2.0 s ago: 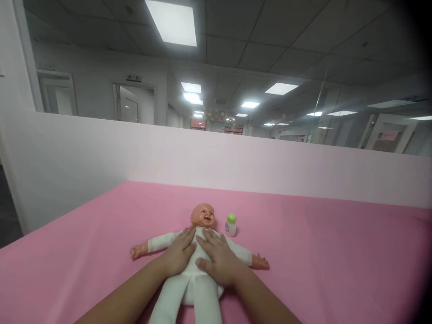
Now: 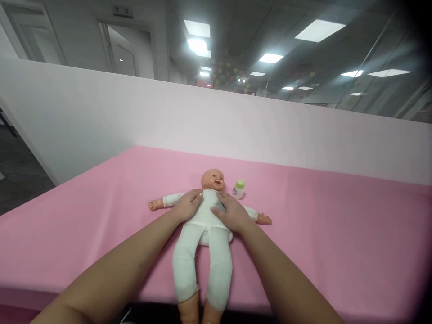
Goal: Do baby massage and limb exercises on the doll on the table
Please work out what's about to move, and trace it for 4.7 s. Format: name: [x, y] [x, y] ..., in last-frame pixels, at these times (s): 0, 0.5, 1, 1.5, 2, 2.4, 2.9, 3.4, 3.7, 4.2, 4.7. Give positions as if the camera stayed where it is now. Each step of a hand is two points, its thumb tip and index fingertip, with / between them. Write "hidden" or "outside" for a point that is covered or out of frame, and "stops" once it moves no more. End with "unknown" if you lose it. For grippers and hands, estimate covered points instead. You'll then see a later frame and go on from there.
baby doll in white suit: [207, 219] [209, 219] [212, 220] [203, 219] [203, 218] [206, 218] [205, 218] [209, 207] stops
left hand: [203, 193]/[205, 190] [219, 231]/[229, 214] [218, 214]/[219, 197] [207, 198]/[207, 189] [202, 191]/[204, 187] [199, 195]/[203, 188] [198, 197]/[193, 193] [198, 197]/[193, 191] [181, 188]/[176, 184] [170, 189]/[167, 181] [172, 181]/[170, 182]
right hand: [212, 207]/[216, 193] [224, 197]/[222, 199] [224, 197]/[222, 199] [207, 217]/[202, 211] [200, 224]/[198, 204] [218, 201]/[219, 197] [219, 201]/[225, 202] [225, 195]/[232, 189] [248, 193]/[248, 197] [250, 194]/[256, 191] [250, 191]/[257, 188]

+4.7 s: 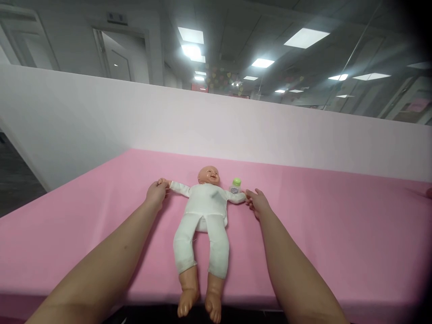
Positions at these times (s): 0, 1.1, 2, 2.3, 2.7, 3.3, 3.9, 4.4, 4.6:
baby doll in white suit: [206, 207] [208, 205] [211, 201] [212, 199] [213, 198] [211, 200] [212, 201] [213, 203] [209, 207]

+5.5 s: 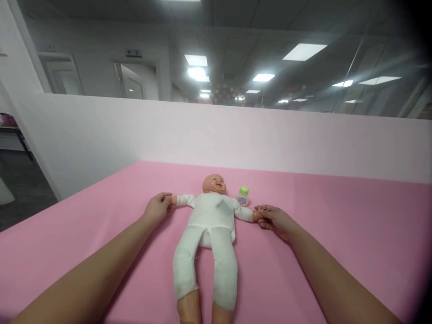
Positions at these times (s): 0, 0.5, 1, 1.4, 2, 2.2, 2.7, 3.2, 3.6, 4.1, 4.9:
right hand: [258, 212]/[256, 210] [258, 211]/[257, 211] [261, 208]/[260, 212] [263, 215]/[261, 208] [262, 209]/[260, 212] [264, 210]/[262, 207] [259, 217]/[262, 216] [262, 213]/[260, 206] [259, 220]/[261, 216] [264, 211]/[261, 210] [261, 210]/[266, 217]

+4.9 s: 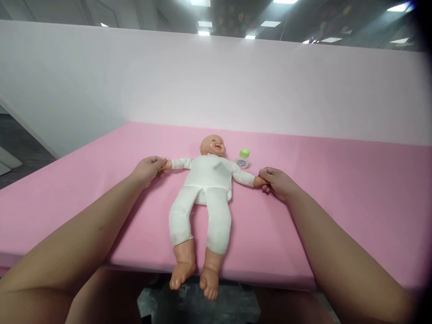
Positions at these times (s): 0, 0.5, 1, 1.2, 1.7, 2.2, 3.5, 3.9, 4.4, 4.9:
baby doll in white suit: [208, 181] [208, 181] [208, 181] [208, 181] [208, 180] [208, 181] [211, 202] stops
left hand: [168, 160]/[166, 164] [166, 165]/[164, 159] [166, 159]/[165, 161] [165, 162]/[165, 160] [170, 165]/[167, 161] [167, 161]/[165, 160] [166, 155]/[165, 157] [198, 183]/[200, 172] [189, 175]/[189, 165] [171, 169]/[165, 163]
right hand: [257, 170]/[261, 177] [258, 175]/[260, 171] [257, 172]/[259, 176] [259, 169]/[256, 174] [256, 181]/[256, 175] [257, 171]/[256, 173] [262, 160]/[263, 163] [231, 187]/[226, 175] [240, 174]/[238, 164] unknown

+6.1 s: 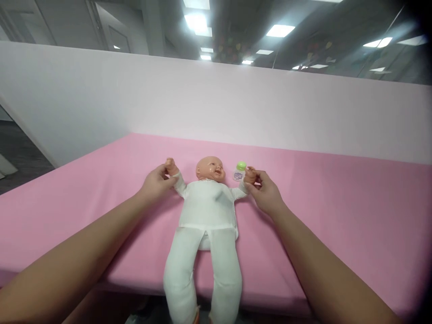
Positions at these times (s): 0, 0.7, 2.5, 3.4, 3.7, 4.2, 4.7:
left hand: [179, 179]/[175, 174] [177, 173]/[175, 171] [190, 189]/[191, 174] unknown
right hand: [246, 183]/[248, 172] [246, 180]/[254, 167] [231, 197]/[230, 188] [259, 177]/[264, 173] [254, 184]/[258, 181] [219, 207]/[217, 196] [221, 204]/[217, 196]

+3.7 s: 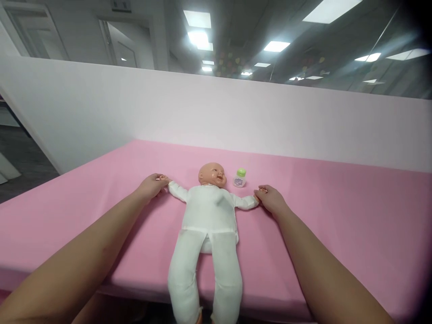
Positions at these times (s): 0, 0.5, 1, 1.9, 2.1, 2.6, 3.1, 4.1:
left hand: [173, 180]/[168, 179] [196, 200]/[200, 191] [198, 202]/[203, 192] [178, 178]/[173, 169] [196, 198]/[202, 186] [201, 207]/[207, 198] [170, 178]/[167, 181] [201, 203]/[208, 198]
right hand: [254, 189]/[258, 187] [221, 211]/[219, 200] [222, 208]/[218, 200] [249, 185]/[257, 175] [227, 203]/[224, 191] [222, 215]/[218, 209] [258, 186]/[258, 185] [222, 213]/[218, 207]

